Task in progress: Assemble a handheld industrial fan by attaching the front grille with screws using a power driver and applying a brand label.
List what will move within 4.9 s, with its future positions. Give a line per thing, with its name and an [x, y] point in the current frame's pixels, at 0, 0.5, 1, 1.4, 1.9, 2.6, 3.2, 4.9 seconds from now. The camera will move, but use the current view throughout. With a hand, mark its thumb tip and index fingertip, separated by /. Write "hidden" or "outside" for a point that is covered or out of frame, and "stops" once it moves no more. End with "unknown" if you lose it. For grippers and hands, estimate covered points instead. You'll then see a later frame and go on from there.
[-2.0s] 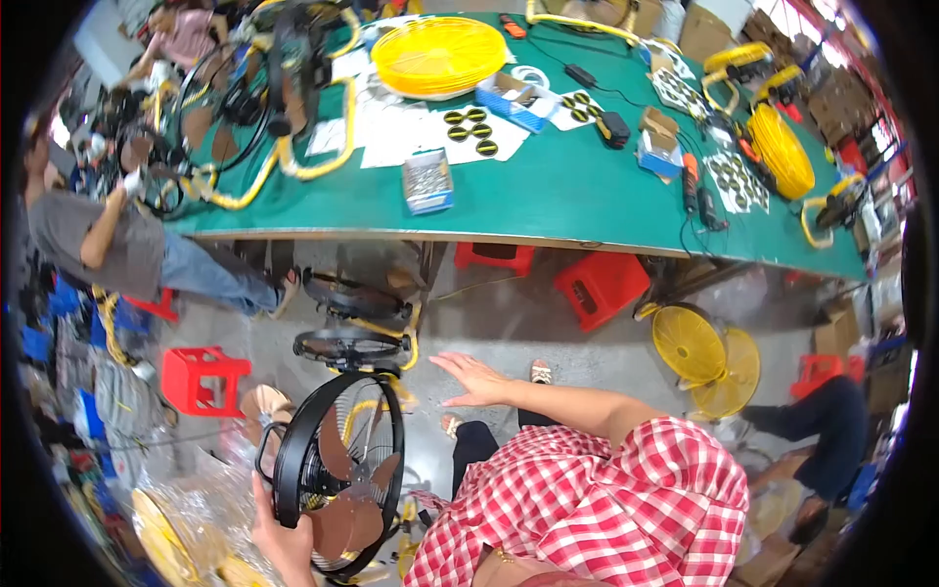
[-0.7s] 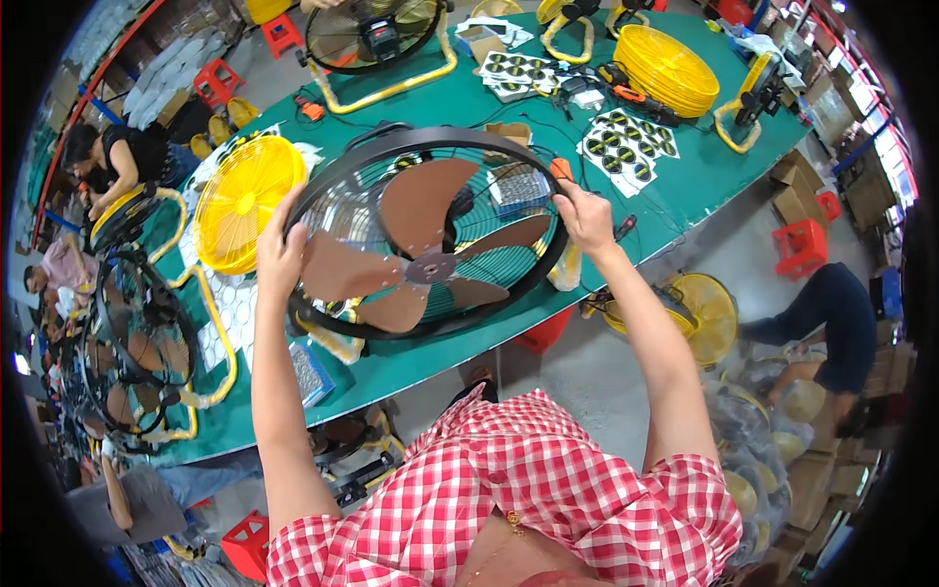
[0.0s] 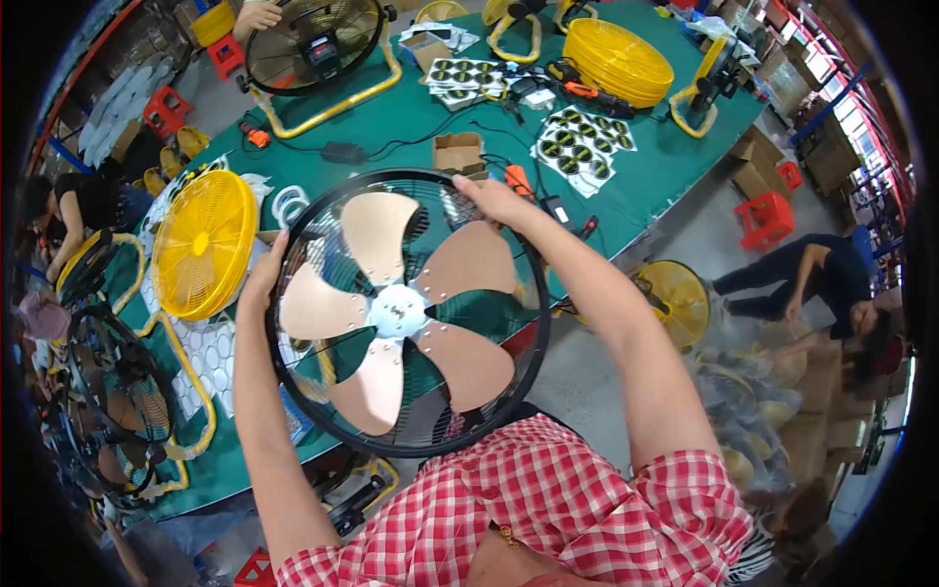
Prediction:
black fan with copper blades and yellow stand: [401, 311] [368, 345] [366, 354] [391, 326] [407, 309] stops
round yellow wire fan grille: [621, 56] [621, 56] [621, 56] [621, 58] [623, 61] [587, 9] [393, 122] [682, 103]
left hand: [283, 233]/[294, 252] [264, 260]/[260, 272] [272, 334]/[255, 326] [316, 273]/[299, 259] [385, 266]/[363, 253] [385, 172]/[363, 164] [261, 291]/[272, 234] [533, 493]/[548, 472]
right hand: [456, 177]/[467, 206] [540, 142]/[539, 147] [619, 90]/[626, 83] [624, 81]/[629, 83] [616, 74]/[621, 72] [704, 4]/outside [569, 71]/[543, 67] [804, 161]/[783, 143]

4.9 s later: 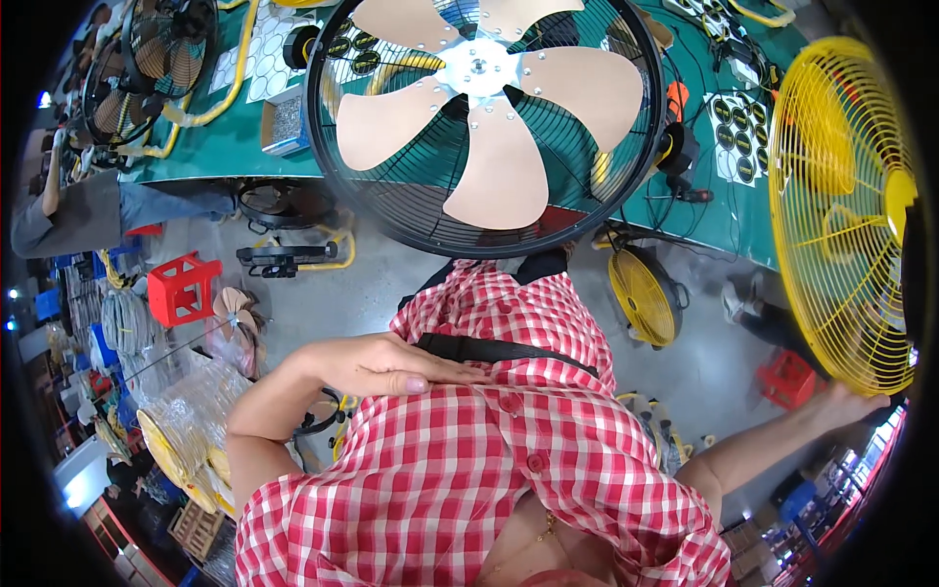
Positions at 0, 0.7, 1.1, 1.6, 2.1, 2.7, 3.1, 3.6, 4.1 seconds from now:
round yellow wire fan grille: [858, 217] [753, 131] [736, 158] stops
left hand: [435, 386]/[471, 375] [409, 363]/[419, 339] [416, 365]/[416, 344] [407, 361]/[402, 349] [426, 332]/[423, 340] [405, 306]/[399, 312] [434, 324]/[421, 316] [469, 339]/[459, 329] [457, 359]/[458, 341]
right hand: [885, 391]/[887, 355] [752, 190]/[763, 204] [693, 205]/[702, 205] [608, 416]/[595, 397] [613, 390]/[601, 375] [548, 351]/[534, 338] [563, 350]/[553, 347] [505, 340]/[488, 325] [472, 353]/[462, 340]

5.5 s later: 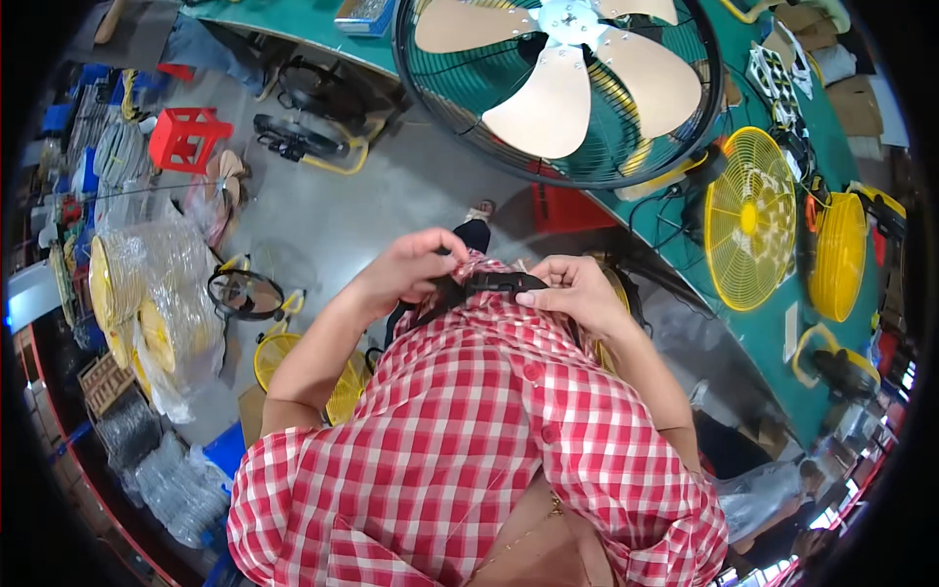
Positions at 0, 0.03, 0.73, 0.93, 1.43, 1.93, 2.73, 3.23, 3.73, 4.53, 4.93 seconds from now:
left hand: [445, 262]/[453, 254] [454, 268]/[461, 264] [479, 313]/[487, 281] [477, 309]/[488, 276] [483, 316]/[488, 269] [458, 289]/[475, 276] [448, 308]/[441, 293] [415, 217]/[413, 240] [404, 201]/[395, 235] [434, 250]/[409, 269] [467, 310]/[474, 283]
right hand: [517, 306]/[519, 297] [519, 302]/[520, 292] [530, 292]/[521, 283] [508, 298]/[503, 275] [513, 283]/[506, 268] [506, 285]/[502, 271] [486, 287]/[481, 263] [453, 273]/[455, 264] [439, 311]/[465, 271] [488, 297]/[494, 270] [491, 296]/[494, 261]

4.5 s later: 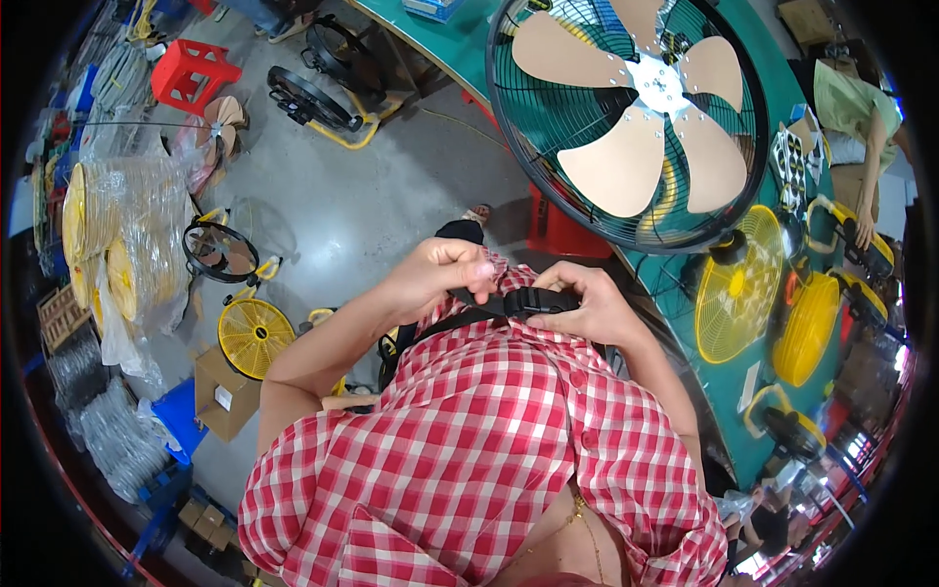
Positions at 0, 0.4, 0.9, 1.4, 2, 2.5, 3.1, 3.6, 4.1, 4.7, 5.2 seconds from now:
left hand: [493, 268]/[460, 281] [507, 332]/[513, 303] [499, 301]/[495, 314] [483, 285]/[493, 288] [471, 301]/[467, 294] [489, 294]/[502, 298] [496, 304]/[503, 285] [492, 300]/[486, 284] [485, 306]/[481, 279] [475, 298]/[467, 296] [489, 298]/[477, 311]
right hand: [530, 323]/[538, 296] [532, 322]/[539, 287] [543, 287]/[533, 298] [537, 280]/[532, 307] [535, 282]/[524, 268] [551, 285]/[534, 268] [521, 324]/[517, 285] [495, 319]/[503, 302] [495, 315]/[508, 304] [503, 311]/[508, 300] [525, 300]/[525, 280]

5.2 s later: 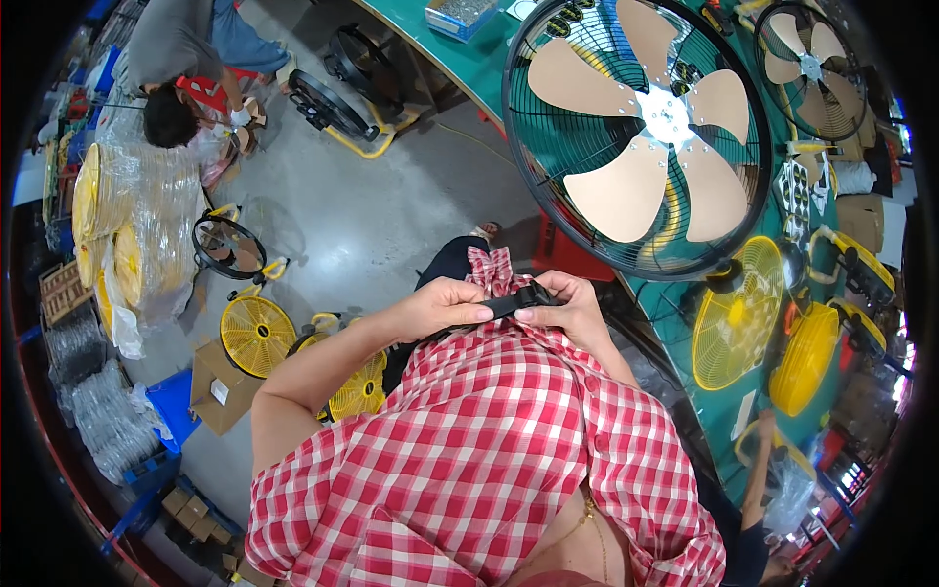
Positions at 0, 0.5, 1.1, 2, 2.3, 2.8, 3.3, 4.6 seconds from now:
black fan with copper blades and yellow stand: [657, 120] [657, 120] [657, 120] [644, 116] [616, 108] [663, 120] stops
round yellow wire fan grille: [737, 313] [737, 313] [737, 313] [737, 313] [738, 314] [765, 329] [831, 312] [744, 99]
left hand: [489, 312]/[477, 324] [485, 305]/[474, 323] [463, 292]/[443, 305] [506, 50]/[498, 41] [494, 48]/[488, 41] [554, 21]/outside [761, 111]/[753, 97] [682, 65]/[713, 22]
right hand: [523, 315]/[525, 296] [542, 321]/[533, 289] [558, 339]/[554, 315] [732, 251]/[736, 250] [727, 283]/[730, 288] [773, 349]/[765, 355] [814, 475]/[819, 459] [825, 255]/[805, 215]

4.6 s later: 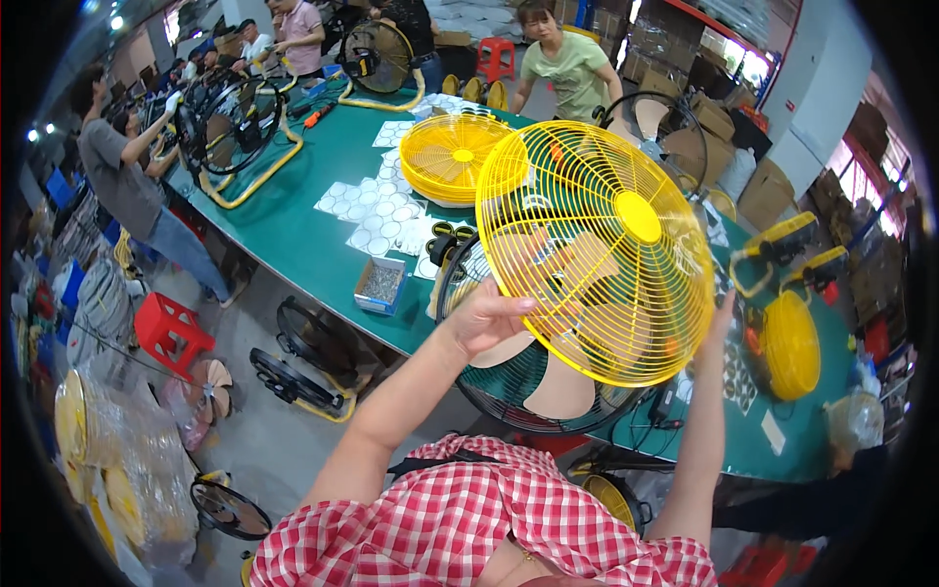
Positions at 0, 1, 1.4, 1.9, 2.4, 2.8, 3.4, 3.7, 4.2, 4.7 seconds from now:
round yellow wire fan grille: [605, 247] [614, 285] [609, 265] [607, 293] [605, 273] [586, 287] [551, 317] [549, 318] stops
left hand: [534, 303]/[546, 243] [544, 324]/[560, 272] [539, 336]/[573, 289] [501, 285]/[526, 243] [519, 318]/[534, 286] [479, 255]/[484, 247] [470, 308]/[439, 295] [459, 308]/[440, 298] [454, 319]/[424, 303] [455, 319]/[436, 304]
right hand: [728, 290]/[696, 281] [719, 369]/[691, 338] [688, 374]/[669, 344] [727, 350]/[692, 332] [694, 347]/[674, 331] [709, 288]/[693, 283] [656, 299]/[650, 303] [651, 299]/[648, 300] [640, 308]/[646, 304] [635, 290]/[648, 282]

